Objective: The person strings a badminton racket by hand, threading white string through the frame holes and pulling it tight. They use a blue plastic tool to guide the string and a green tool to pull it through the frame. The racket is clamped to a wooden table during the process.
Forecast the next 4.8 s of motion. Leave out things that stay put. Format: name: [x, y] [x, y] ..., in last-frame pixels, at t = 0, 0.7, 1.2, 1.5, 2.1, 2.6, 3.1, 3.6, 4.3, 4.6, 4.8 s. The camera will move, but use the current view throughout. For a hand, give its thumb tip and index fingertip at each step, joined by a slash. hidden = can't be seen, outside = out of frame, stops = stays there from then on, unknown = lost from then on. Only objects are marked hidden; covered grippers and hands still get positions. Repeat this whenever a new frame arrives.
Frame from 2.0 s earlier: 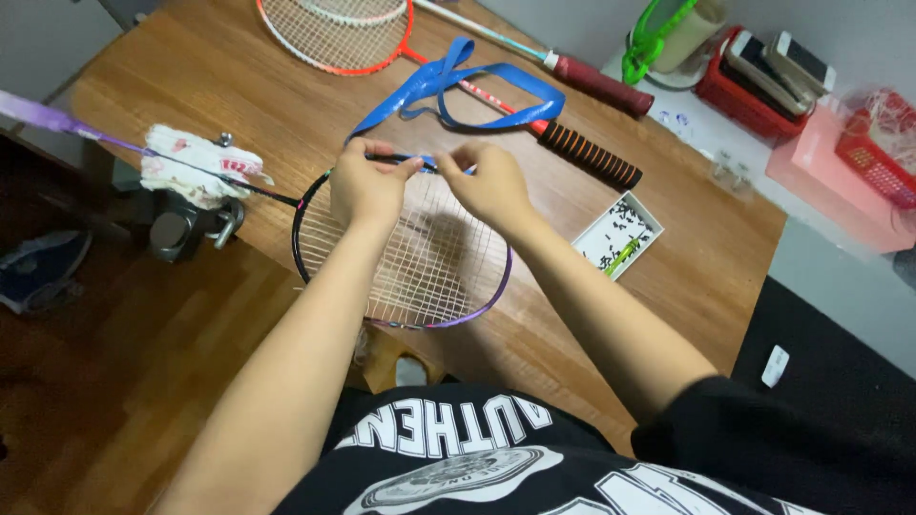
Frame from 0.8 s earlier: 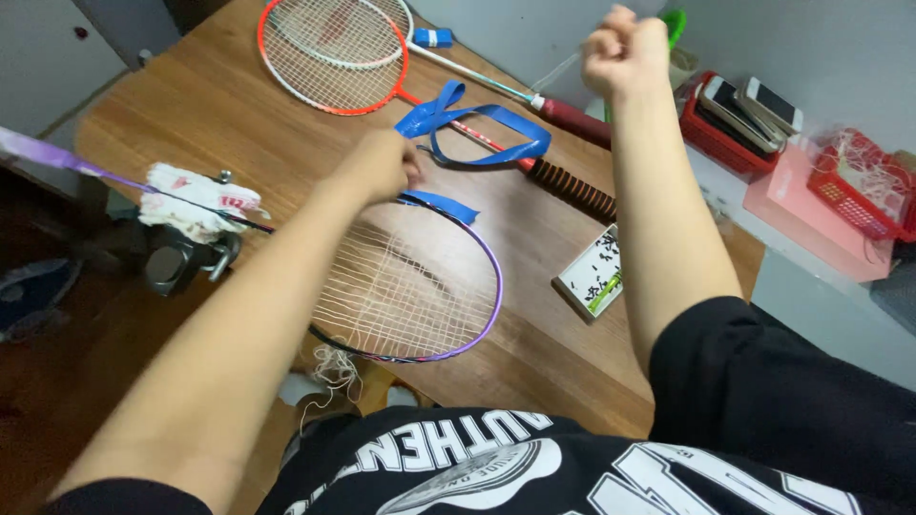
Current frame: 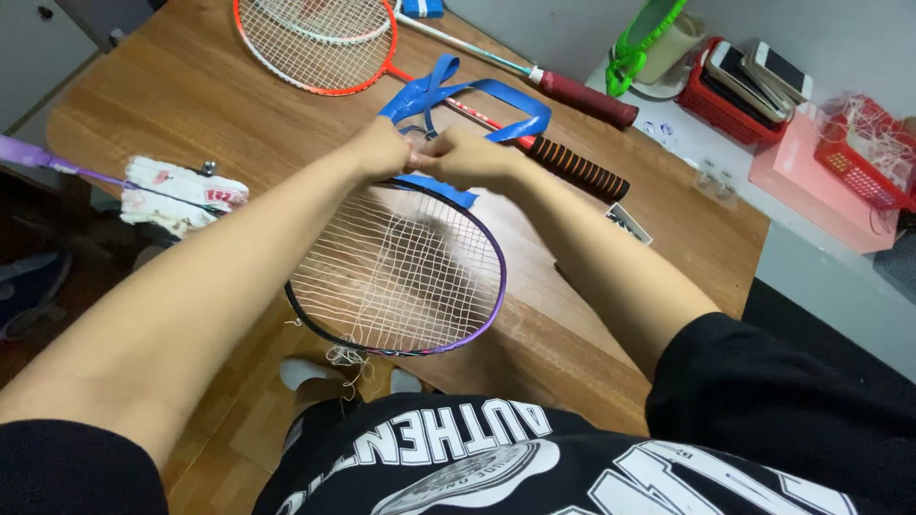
white racket string: [348, 362] [345, 365] [335, 120] [452, 112] [365, 116] [450, 82] [362, 106] outside outside [449, 39] [398, 59]
left hand: [413, 138]/[411, 152] [429, 154]/[425, 167] unknown
right hand: [412, 171]/[418, 185] outside [389, 149]/[392, 173] [507, 29]/[518, 48] [398, 163]/[397, 172] [487, 5]/[495, 11] [412, 104]/[399, 119] outside outside outside [440, 18]/[423, 27]

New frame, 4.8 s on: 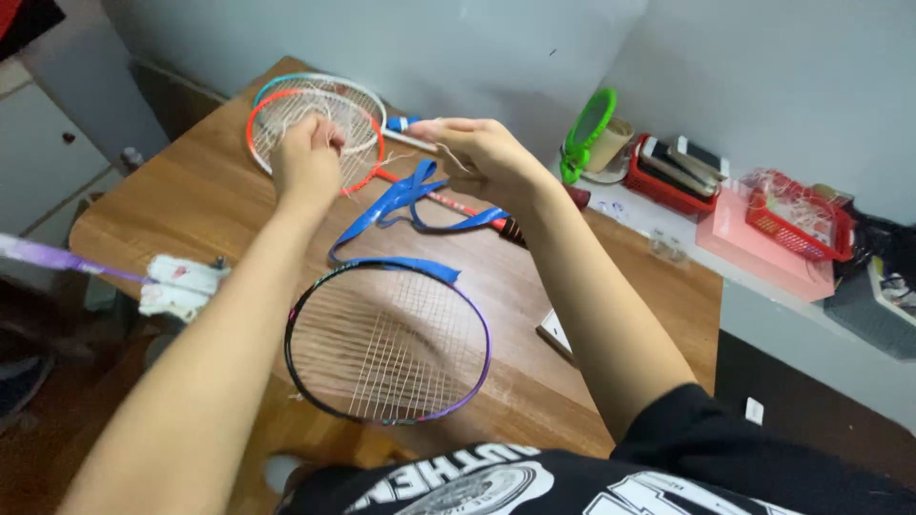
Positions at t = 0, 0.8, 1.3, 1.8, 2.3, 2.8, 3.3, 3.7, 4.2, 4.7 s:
white racket string: [389, 157] [426, 237] [422, 253] [411, 239] [395, 253] [391, 251] stops
left hand: [322, 128]/[336, 141] [313, 186]/[310, 193] [346, 259]/[342, 262] [402, 257]/[392, 269] [393, 253]/[387, 251] [393, 252]/[387, 251] [391, 254]/[383, 253] [394, 254]/[384, 256] [394, 267]/[382, 268] [392, 268]/[382, 271]
right hand: [425, 129]/[410, 135] [423, 230]/[419, 229] [450, 233]/[456, 240] [419, 199]/[426, 200] [399, 249]/[397, 244] [395, 254]/[395, 249] [393, 257]/[394, 252] [395, 257]/[395, 256] [394, 249]/[396, 255] [396, 250]/[391, 247]

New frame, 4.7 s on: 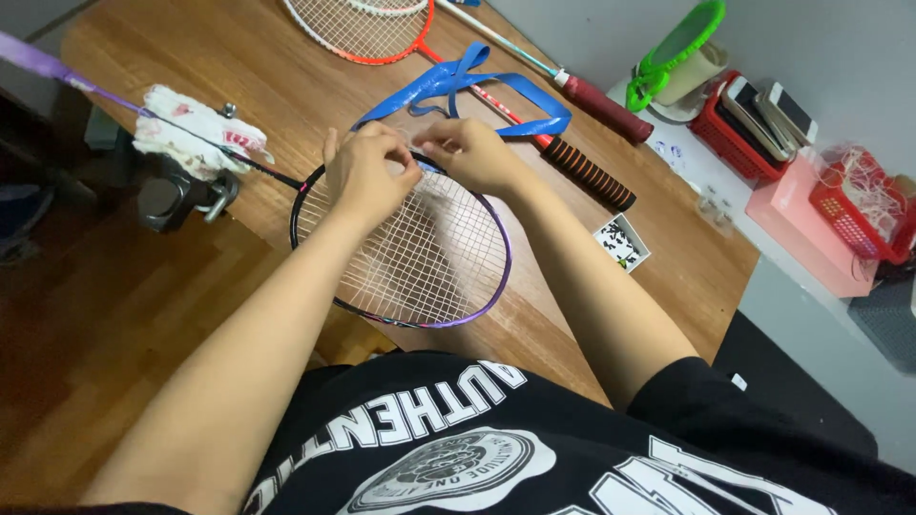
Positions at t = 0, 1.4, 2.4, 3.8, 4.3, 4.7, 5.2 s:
white racket string: [415, 154] [396, 167] [400, 167] [397, 175] [397, 186] [297, 333] [300, 342]
left hand: [417, 166]/[406, 168] [303, 313]/[317, 305] [354, 335]/[363, 302] [349, 307]/[359, 309] [308, 321]/[316, 326] [258, 320]/[262, 326] [259, 330]/[265, 337]
right hand: [424, 147]/[419, 144] [364, 291]/[367, 286] [369, 295]/[370, 292] [362, 309]/[355, 300] [341, 345]/[333, 341] [323, 335]/[315, 332] [321, 364]/[306, 352]

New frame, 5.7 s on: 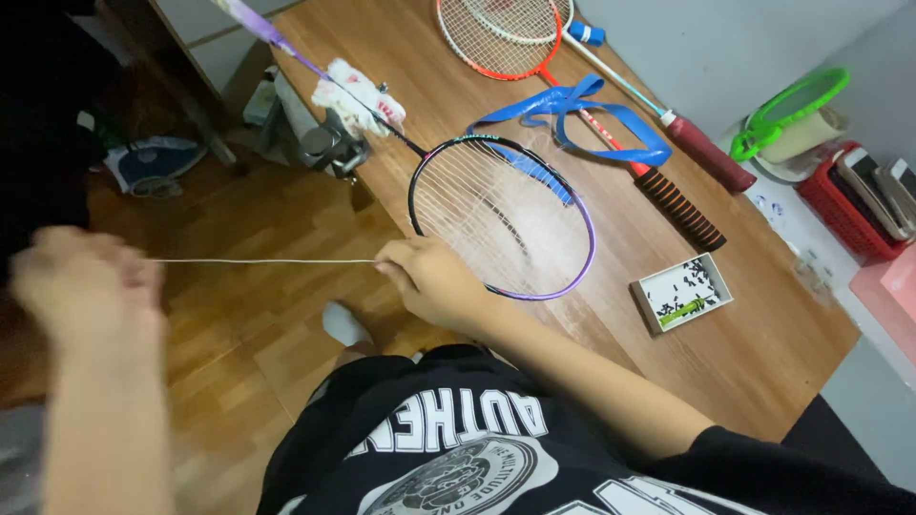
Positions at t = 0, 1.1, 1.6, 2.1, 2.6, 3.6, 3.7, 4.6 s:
white racket string: [265, 260] [322, 260] [309, 247] [291, 250] [288, 254] [552, 83] [560, 81] [564, 78]
left hand: [80, 243]/[88, 256] [280, 266]/[271, 272] [228, 211]/[222, 235] [215, 232]/[208, 254] [182, 244]/[176, 263] [511, 130]/[504, 131] [532, 125]/[524, 120] [541, 78]/[545, 81]
right hand: [383, 272]/[380, 269] [388, 251]/[391, 231] [495, 165]/[527, 130] [543, 135]/[536, 137] [634, 103]/[632, 109] [545, 112]/[536, 116] [548, 105]/[537, 113] [579, 92]/[570, 96]

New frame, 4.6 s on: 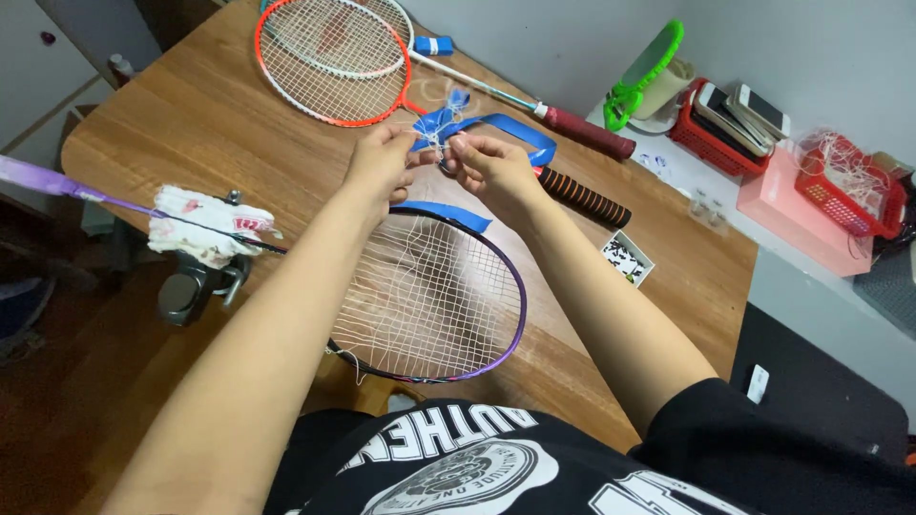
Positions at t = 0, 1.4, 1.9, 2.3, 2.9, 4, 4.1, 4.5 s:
white racket string: [439, 129] [442, 140] [445, 148] [438, 144] [445, 142] [504, 102] [478, 112] [507, 123]
left hand: [415, 134]/[421, 134] [422, 161]/[424, 176] [425, 158]/[429, 170] [430, 151]/[436, 165] [426, 156]/[432, 168] [427, 150]/[426, 152] [396, 140]/[397, 142] [409, 145]/[400, 147]
right hand: [460, 142]/[452, 145] [442, 164]/[437, 163] [438, 162]/[440, 155] [442, 164]/[439, 159] [440, 169]/[447, 162] [545, 77]/[547, 74] [603, 46]/[608, 52] [614, 51]/[612, 48]

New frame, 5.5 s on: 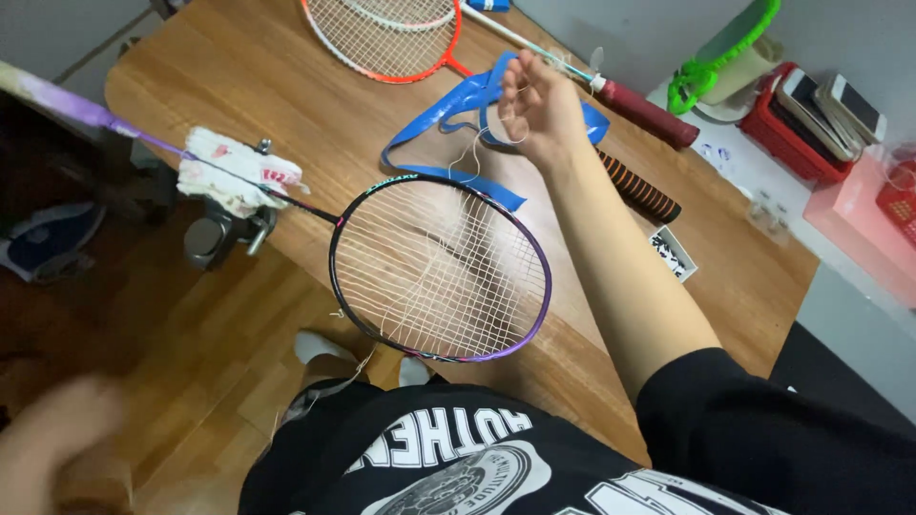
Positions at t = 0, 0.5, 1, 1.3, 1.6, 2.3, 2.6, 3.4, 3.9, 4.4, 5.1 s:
white racket string: [494, 129] [454, 100] [462, 177] [442, 197] [428, 172] [412, 166] [492, 162] [490, 161] [502, 164] [499, 177] [494, 188]
left hand: [153, 368]/[160, 370] [453, 77]/[467, 93] [450, 186]/[450, 184] [358, 183]/[349, 186] [313, 165]/[312, 167] [296, 117]/[294, 83] [430, 204]/[438, 189] [486, 164]/[480, 162] [506, 174]/[498, 165] [506, 181]/[497, 166] [491, 193]/[484, 186]
right hand: [535, 58]/[523, 60] [461, 121]/[453, 148] [476, 188]/[467, 183] [511, 177]/[501, 189] [549, 149]/[534, 163] [493, 197]/[477, 205] [522, 149]/[491, 159] [533, 164]/[519, 160] [538, 167]/[532, 160] [537, 175]/[521, 176] [521, 180]/[508, 176]

